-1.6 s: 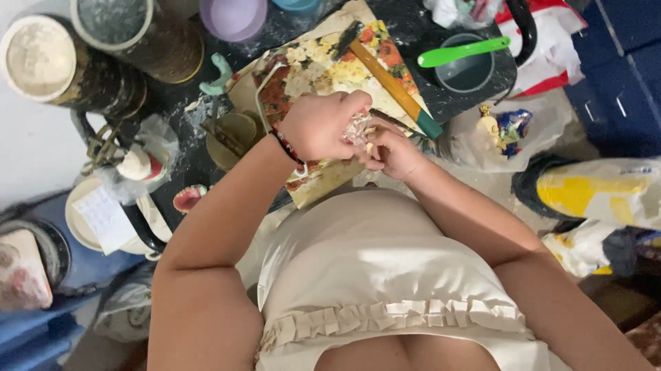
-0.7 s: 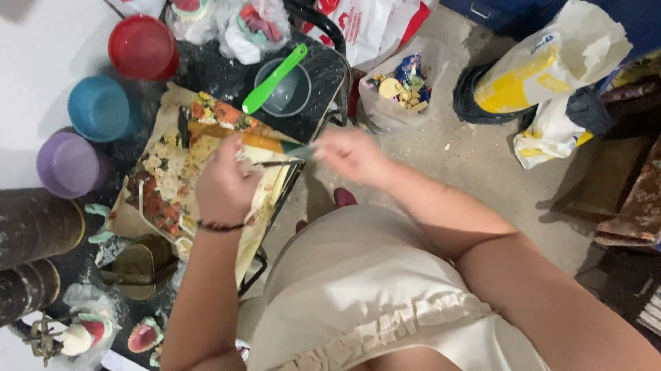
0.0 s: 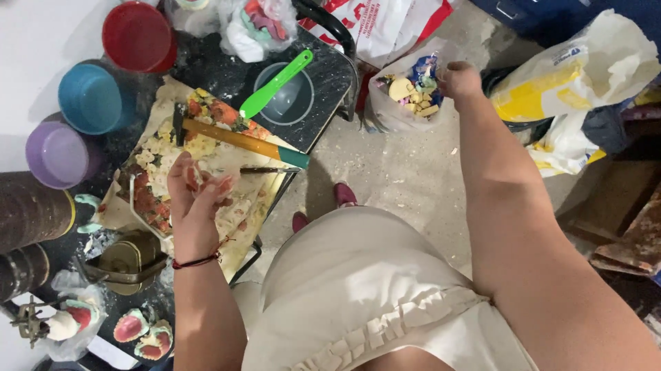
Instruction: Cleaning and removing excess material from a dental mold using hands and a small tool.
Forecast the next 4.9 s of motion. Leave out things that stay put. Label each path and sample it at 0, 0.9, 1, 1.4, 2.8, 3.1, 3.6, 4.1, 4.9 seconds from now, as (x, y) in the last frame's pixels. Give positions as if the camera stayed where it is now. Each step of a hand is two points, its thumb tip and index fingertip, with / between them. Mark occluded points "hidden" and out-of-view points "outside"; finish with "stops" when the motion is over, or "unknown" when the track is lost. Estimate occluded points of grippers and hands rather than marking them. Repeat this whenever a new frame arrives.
pink denture with white teeth: (210, 180) (187, 228) (184, 232) (188, 227) (139, 220) (163, 213) (163, 219) (162, 226) (181, 217)
left hand: (214, 183)/(194, 159) (211, 238)/(168, 204) (201, 244)/(164, 214) (202, 237)/(165, 217) (159, 232)/(126, 208) (159, 229)/(147, 205) (174, 220)/(167, 207) (177, 227)/(160, 225) (184, 234)/(176, 230)
right hand: (439, 73)/(446, 66) (198, 228)/(207, 215) (196, 232)/(207, 220) (202, 226)/(207, 221) (187, 196)/(191, 192) (195, 185)/(186, 181) (184, 231)/(186, 226) (185, 217)/(190, 221) (199, 203)/(207, 208)

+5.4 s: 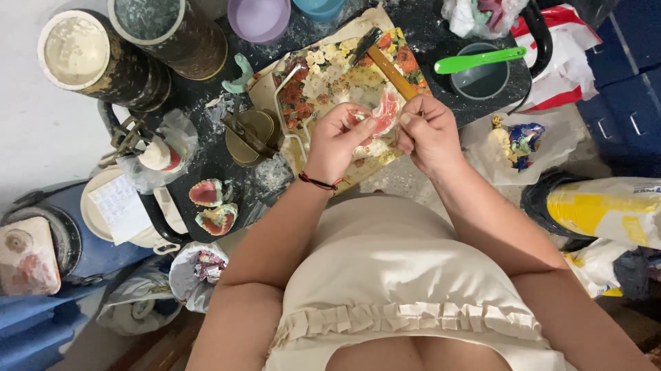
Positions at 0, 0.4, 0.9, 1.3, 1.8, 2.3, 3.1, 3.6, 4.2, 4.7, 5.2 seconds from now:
pink denture with white teeth: (381, 114) (382, 115) (378, 118) (368, 136) (372, 141) (332, 111) (408, 136) (432, 140) (437, 153) (370, 155) (348, 158)
left hand: (374, 120)/(368, 115) (383, 128)/(376, 121) (369, 133)/(364, 125) (375, 154)/(371, 145) (375, 157)/(363, 138) (343, 122)/(330, 108) (406, 152)/(406, 140) (429, 154)/(423, 145) (435, 166)/(423, 156) (372, 146)/(371, 151) (333, 144)/(343, 135)
right hand: (400, 116)/(407, 122) (402, 120)/(410, 126) (420, 108)/(401, 123) (380, 139)/(387, 140) (380, 145)/(399, 154) (393, 183)/(403, 183) (418, 145)/(414, 131) (438, 147)/(443, 139) (475, 146)/(480, 148) (487, 146)/(486, 138) (403, 131)/(400, 113)

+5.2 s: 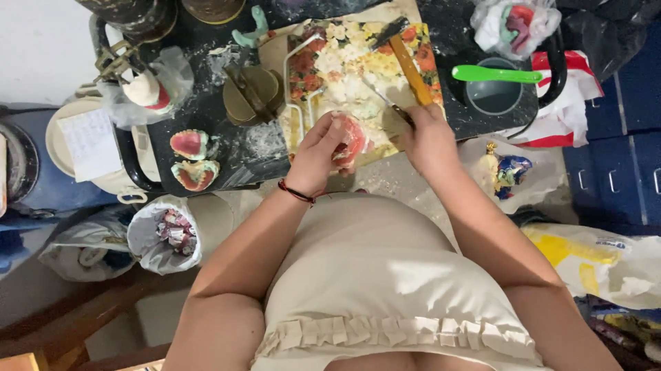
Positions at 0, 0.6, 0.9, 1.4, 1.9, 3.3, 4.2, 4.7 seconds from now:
pink denture with white teeth: (348, 141) (340, 127) (347, 138) (361, 147) (336, 140) (339, 131) (353, 137) (353, 134)
small dark-handled knife: (396, 108) (375, 146) (373, 145) (376, 145) (459, 103) (375, 115) stops
left hand: (336, 123)/(347, 117) (329, 113)/(342, 112) (331, 111)/(356, 117) (344, 117)/(366, 134) (329, 118)/(342, 127) (328, 108)/(349, 119) (343, 152)/(353, 97) (355, 168)/(346, 105)
right hand: (406, 130)/(407, 112) (383, 158)/(385, 147) (381, 157)/(383, 147) (384, 153)/(378, 167) (470, 106)/(441, 150) (359, 132)/(357, 131) (371, 137)/(365, 146) (361, 156)/(367, 158)

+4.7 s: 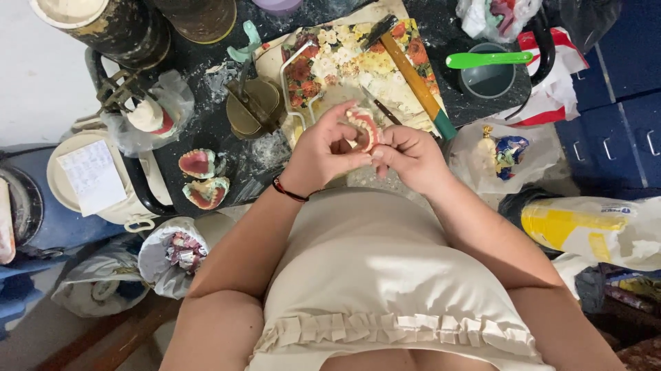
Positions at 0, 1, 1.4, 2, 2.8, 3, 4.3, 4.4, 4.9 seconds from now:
pink denture with white teeth: (364, 130) (380, 158) (386, 154) (390, 159) (371, 140) (386, 155) (382, 161) (381, 161) (376, 144)
left hand: (372, 163)/(354, 103) (379, 180)/(386, 116) (395, 179)/(393, 136) (388, 174)/(400, 142) (382, 157)/(373, 108) (387, 170)/(396, 116) (373, 178)/(401, 101) (369, 174)/(405, 103) (383, 153)/(375, 137)
right hand: (373, 151)/(379, 152) (427, 123)/(396, 151) (401, 133)/(400, 159) (402, 140)/(398, 160) (415, 121)/(408, 127) (395, 143)/(394, 158) (403, 141)/(393, 157) (396, 142)/(390, 154) (392, 147)/(399, 165)

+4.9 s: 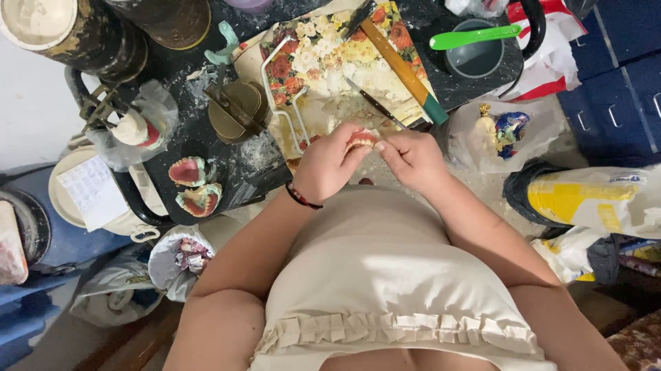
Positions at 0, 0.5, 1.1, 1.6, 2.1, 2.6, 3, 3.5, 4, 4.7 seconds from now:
pink denture with white teeth: (362, 139) (385, 165) (411, 159) (413, 158) (350, 161) (252, 224) (217, 288) (270, 342) outside outside
left hand: (370, 148)/(362, 132) (393, 175)/(383, 157) (421, 170)/(414, 152) (422, 165)/(406, 152) (338, 159)/(345, 144) (244, 240)/(234, 223) (227, 295)/(212, 292) (277, 349)/(256, 359) outside outside
right hand: (379, 141)/(388, 158) (397, 156)/(402, 177) (517, 136)/(505, 150) (545, 119)/(550, 126) (425, 164)/(421, 159) (283, 223)/(276, 206) (229, 278)/(221, 271) (270, 316)/(264, 318) outside outside

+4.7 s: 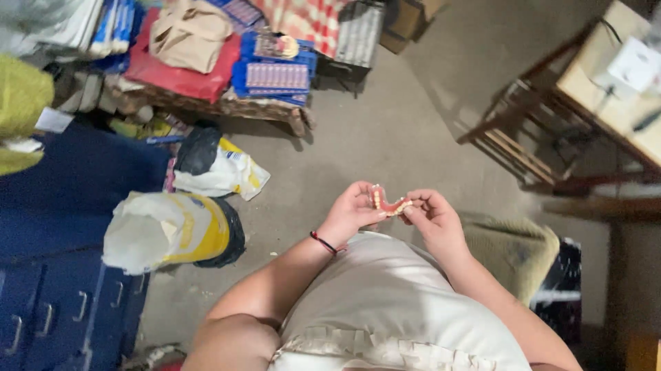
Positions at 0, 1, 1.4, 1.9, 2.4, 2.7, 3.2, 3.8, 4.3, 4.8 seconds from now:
pink denture with white teeth: (389, 204) (360, 4) outside outside hidden hidden hidden hidden hidden hidden
left hand: (386, 215)/(377, 193) (353, 11)/(343, 12) outside outside outside (462, 90)/(476, 89) (465, 298)/(477, 311) outside outside outside
right hand: (406, 209)/(409, 196) (386, 6)/outside outside outside (448, 16)/(451, 3) (481, 173)/(486, 170) (403, 366)/(409, 364) outside outside outside

